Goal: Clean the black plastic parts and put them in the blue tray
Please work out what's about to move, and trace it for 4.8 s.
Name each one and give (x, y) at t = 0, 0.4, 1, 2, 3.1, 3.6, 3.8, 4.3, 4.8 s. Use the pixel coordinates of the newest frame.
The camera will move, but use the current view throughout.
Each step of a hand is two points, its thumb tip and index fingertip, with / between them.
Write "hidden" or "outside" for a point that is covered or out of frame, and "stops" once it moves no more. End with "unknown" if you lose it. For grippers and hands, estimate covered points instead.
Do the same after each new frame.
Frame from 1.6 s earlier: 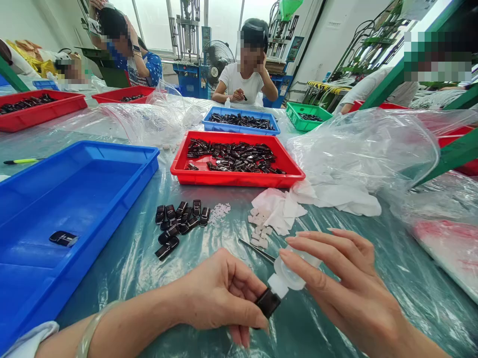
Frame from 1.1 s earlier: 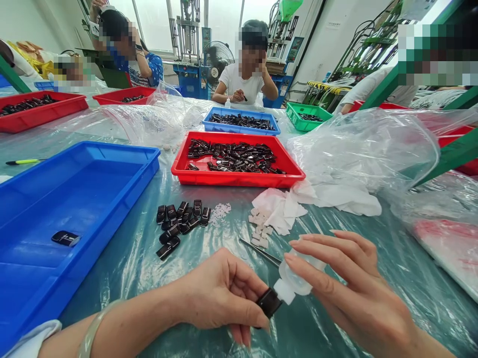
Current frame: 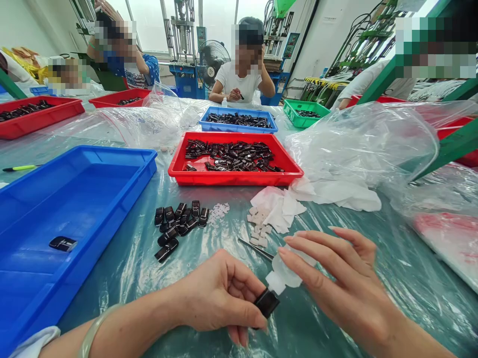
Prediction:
translucent squeeze bottle: (291, 267) (340, 239) stops
black plastic part: (267, 302) (260, 278) (236, 243) (253, 287) (248, 282) (248, 283) (248, 284) (249, 284) (252, 287)
small white pad: hidden hidden hidden hidden hidden (253, 277) (255, 280) (258, 285) (259, 286)
left hand: (273, 329)/(276, 321) (270, 298)/(270, 286) (243, 251)/(243, 250) (257, 295)/(261, 296) (251, 292)/(258, 295) (251, 293)/(257, 298) (251, 293)/(256, 296) (250, 297)/(253, 300) (249, 296)/(253, 302)
right hand: (310, 263)/(284, 258) (325, 246)/(328, 233) unknown

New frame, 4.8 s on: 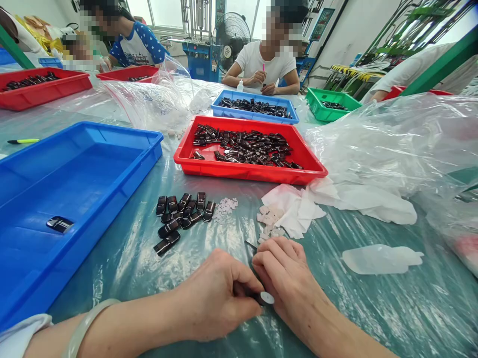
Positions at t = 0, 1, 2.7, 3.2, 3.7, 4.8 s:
black plastic part: (258, 296) (257, 299) (177, 216) hidden hidden hidden
black plastic part: (167, 243) (167, 243) (167, 243) (167, 243) (188, 250) (263, 284)
small white pad: (267, 297) (264, 298) (178, 212) hidden hidden hidden
left hand: (255, 308)/(259, 314) (253, 310)/(264, 324) (169, 221)/(168, 233) (83, 217)/(91, 222) (177, 257)/(188, 263) (278, 266)/(270, 275)
right hand: (264, 260)/(259, 276) (263, 291)/(266, 302) unknown

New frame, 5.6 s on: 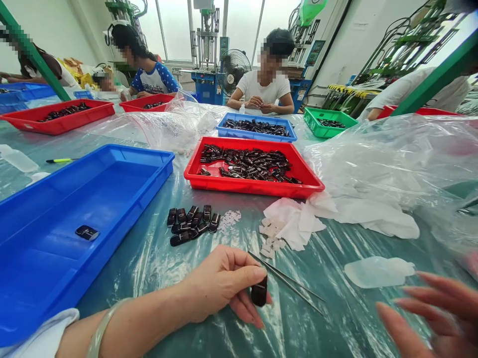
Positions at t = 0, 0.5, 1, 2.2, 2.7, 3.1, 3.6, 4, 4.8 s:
translucent squeeze bottle: (378, 271) (374, 272) (310, 290) (302, 306) (299, 306) (297, 299) (297, 299) (303, 307) (302, 300)
black plastic part: (258, 290) (269, 297) (273, 315) (276, 329) (274, 330) (273, 330) (275, 334) (277, 339) (277, 339)
left hand: (271, 272)/(268, 289) (284, 320)/(279, 312) (284, 343)/(283, 335) (284, 354)/(289, 350) (286, 355)/outside (284, 355)/outside outside outside outside

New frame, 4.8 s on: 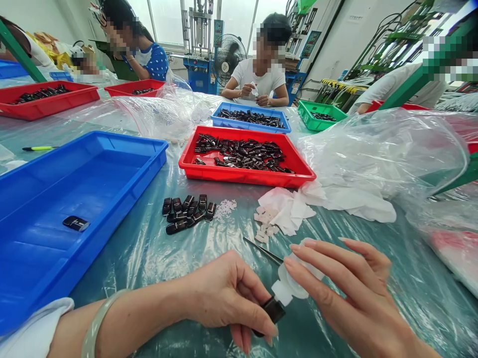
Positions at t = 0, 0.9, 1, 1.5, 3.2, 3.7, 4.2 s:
translucent squeeze bottle: (297, 274) (359, 251) (364, 253) stops
black plastic part: (272, 311) (269, 286) (269, 284) (262, 286) (256, 281) stops
left hand: (282, 336)/(278, 338) (283, 305)/(281, 301) (284, 302)/(279, 298) (268, 302)/(269, 298) (262, 291)/(267, 296) (259, 289)/(264, 294) (255, 293)/(248, 299)
right hand: (319, 278)/(287, 270) (343, 253)/(344, 243) (344, 253)/(345, 244) (331, 269)/(321, 264) unknown

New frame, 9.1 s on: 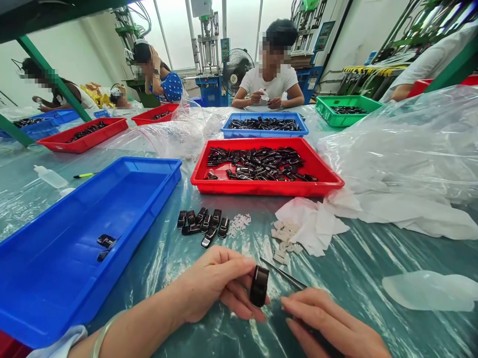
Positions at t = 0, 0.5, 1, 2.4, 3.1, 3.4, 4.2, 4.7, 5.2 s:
translucent squeeze bottle: (429, 291) (429, 291) (429, 291) (289, 315) (298, 324) (297, 330) (293, 328) (292, 324) (288, 319)
black plastic part: (259, 285) (261, 291) (265, 304) (264, 347) (267, 353) stops
left hand: (259, 261)/(267, 293) (260, 263)/(270, 296) (270, 294)/(274, 308) outside outside outside outside outside outside

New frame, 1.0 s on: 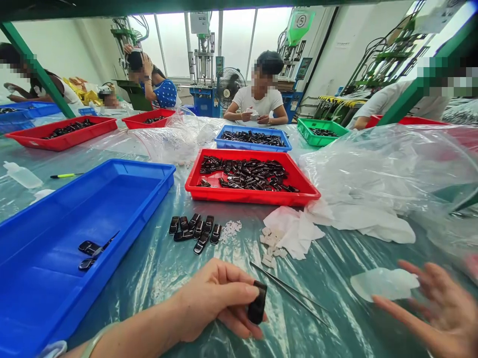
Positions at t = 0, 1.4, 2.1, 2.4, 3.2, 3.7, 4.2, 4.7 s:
translucent squeeze bottle: (384, 283) (281, 304) (288, 313) (287, 317) (284, 316) (283, 313) (280, 308) (289, 319)
black plastic part: (257, 302) (257, 340) (260, 346) (261, 348) (259, 347) (260, 346) (261, 349) (263, 352)
left hand: (262, 292)/(265, 306) (260, 350)/outside (263, 354)/outside (264, 354)/outside (265, 353)/outside (267, 353)/outside (270, 354)/outside (266, 357)/outside
right hand: (387, 284)/(407, 251) (308, 302)/(280, 280) (317, 297)/(286, 290) (315, 299)/(286, 292) (322, 316)/(284, 297) (322, 313)/(282, 294) (314, 304)/(281, 288) (314, 310)/(285, 299)

